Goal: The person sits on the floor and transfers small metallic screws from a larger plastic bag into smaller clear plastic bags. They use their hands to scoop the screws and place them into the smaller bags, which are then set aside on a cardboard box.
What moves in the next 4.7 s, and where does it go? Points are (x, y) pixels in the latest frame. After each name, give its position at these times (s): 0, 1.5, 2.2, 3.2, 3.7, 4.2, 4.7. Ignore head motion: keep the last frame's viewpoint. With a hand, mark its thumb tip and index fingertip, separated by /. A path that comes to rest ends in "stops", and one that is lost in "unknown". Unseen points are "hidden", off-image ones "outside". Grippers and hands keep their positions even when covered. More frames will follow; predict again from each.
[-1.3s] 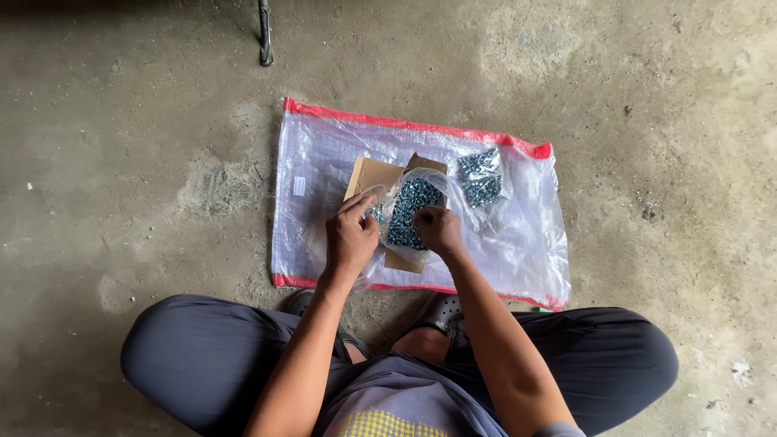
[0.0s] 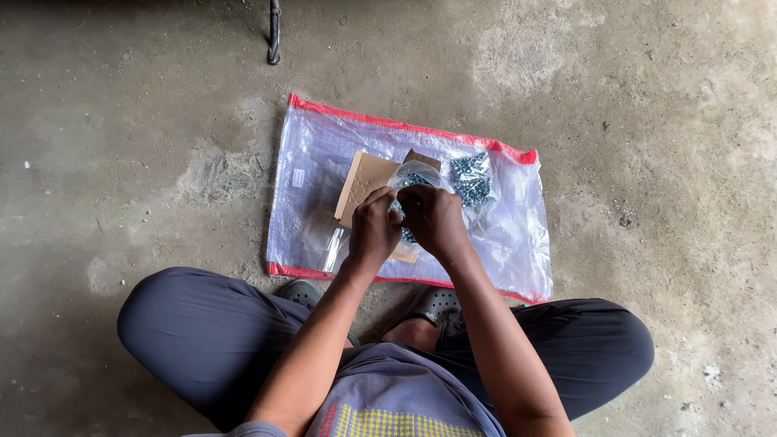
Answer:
small clear plastic bag of screws: (395, 209) (377, 201) (390, 200) (383, 200) (383, 202) (385, 205) (394, 200)
handful of metallic screws: hidden hidden hidden hidden hidden (409, 222) (430, 210)
left hand: (391, 212)/(400, 196) (371, 203)/(379, 191) (388, 203)/(393, 191) (381, 207)/(388, 193) (376, 202)/(381, 196) (383, 195)/(384, 194) (395, 186)/(394, 188)
right hand: (404, 196)/(399, 196) (407, 222)/(406, 217) (397, 189)/(394, 177) (417, 204)/(411, 197) (397, 236)/(398, 229) (401, 223)/(399, 218) (437, 204)/(422, 196)

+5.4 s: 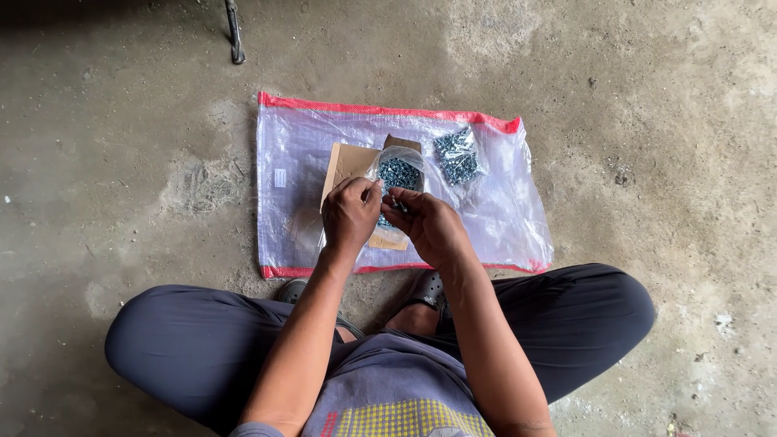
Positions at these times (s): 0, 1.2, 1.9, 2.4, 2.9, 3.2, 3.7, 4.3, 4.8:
small clear plastic bag of screws: (381, 200) (367, 187) (364, 190) (363, 189) (370, 191) (366, 190) (359, 186) (360, 190) (363, 194)
left hand: (379, 181)/(374, 198) (358, 173)/(361, 172) (356, 178)/(359, 181) (354, 178)/(357, 182) (367, 177)/(368, 185) (360, 175)/(361, 186) stops
right hand: (411, 201)/(391, 190) (395, 226)/(393, 224) (384, 223)/(385, 218) (393, 207)/(390, 204) (386, 190)/(387, 186) (373, 191)/(372, 179) (394, 222)/(394, 214) (399, 226)/(397, 224) (398, 222)/(397, 222)

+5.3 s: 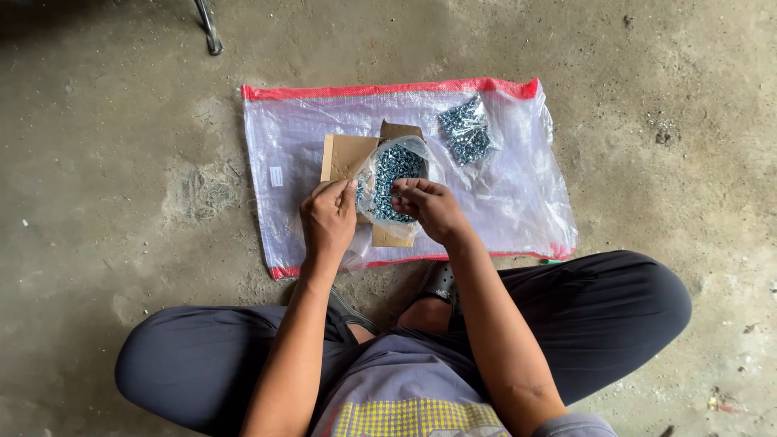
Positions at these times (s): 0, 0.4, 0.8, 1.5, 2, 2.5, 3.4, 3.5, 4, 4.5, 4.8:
handful of metallic screws: (397, 198) (373, 197) (378, 202) hidden hidden hidden hidden hidden hidden hidden hidden
left hand: (350, 180)/(355, 184) (361, 180)/(365, 190) (362, 187)/(370, 199) (369, 190)/(371, 197) (360, 179)/(363, 188) (351, 180)/(353, 188) (354, 179)/(357, 187) (354, 180)/(359, 188) (365, 185)/(368, 195) (360, 186)/(362, 192) (360, 190)/(360, 188)
right hand: (402, 187)/(396, 185) (382, 192)/(371, 185) (391, 201)/(379, 182) (383, 213)/(373, 167) (423, 161)/(416, 140) (394, 215)/(383, 200) (414, 197)/(397, 180) (411, 202)/(396, 186) (379, 200)/(370, 187) (402, 188)/(394, 182) (407, 201)/(406, 203)

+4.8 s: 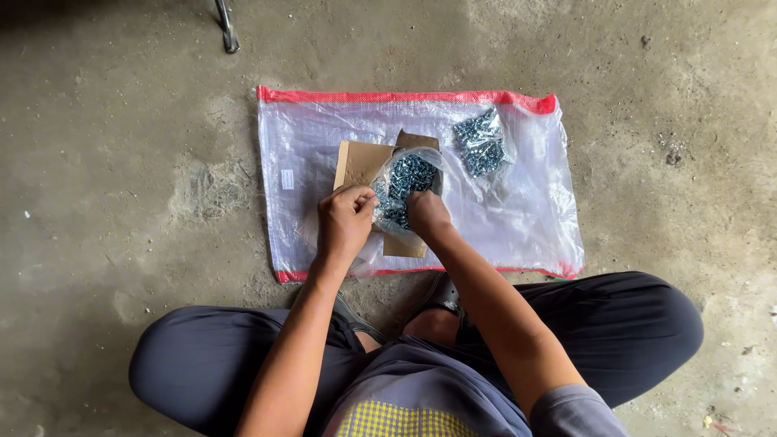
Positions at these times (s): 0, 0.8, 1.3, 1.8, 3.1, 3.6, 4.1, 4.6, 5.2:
small clear plastic bag of screws: (378, 200) (383, 203) (382, 210) (381, 200) (378, 213) (387, 225) (384, 218) (387, 192) (389, 189)
left hand: (376, 199)/(376, 197) (381, 189)/(381, 199) (380, 194)/(383, 202) (379, 190)/(380, 198) (376, 194)/(378, 203) (389, 204)/(390, 213) (383, 201)/(386, 201) (393, 175)/(392, 173) (393, 165)/(392, 180)
right hand: (416, 209)/(414, 210) (433, 188)/(415, 185) (406, 207)/(385, 189) (432, 184)/(415, 167) (432, 197)/(427, 199) (393, 209)/(390, 204) (421, 197)/(418, 190) (398, 192)/(398, 189) (413, 185)/(414, 181)

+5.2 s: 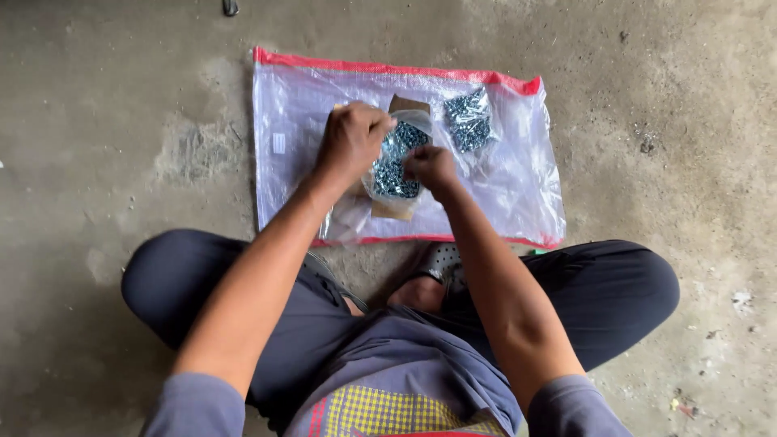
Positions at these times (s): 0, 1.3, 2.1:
small clear plastic bag of screws: (385, 143) (353, 194) (361, 196)
left hand: (390, 120)/(388, 134) (352, 171)/(354, 179) (362, 167)/(365, 176)
right hand: (406, 161)/(406, 157) (400, 214)/(401, 216) (415, 205)/(419, 207)

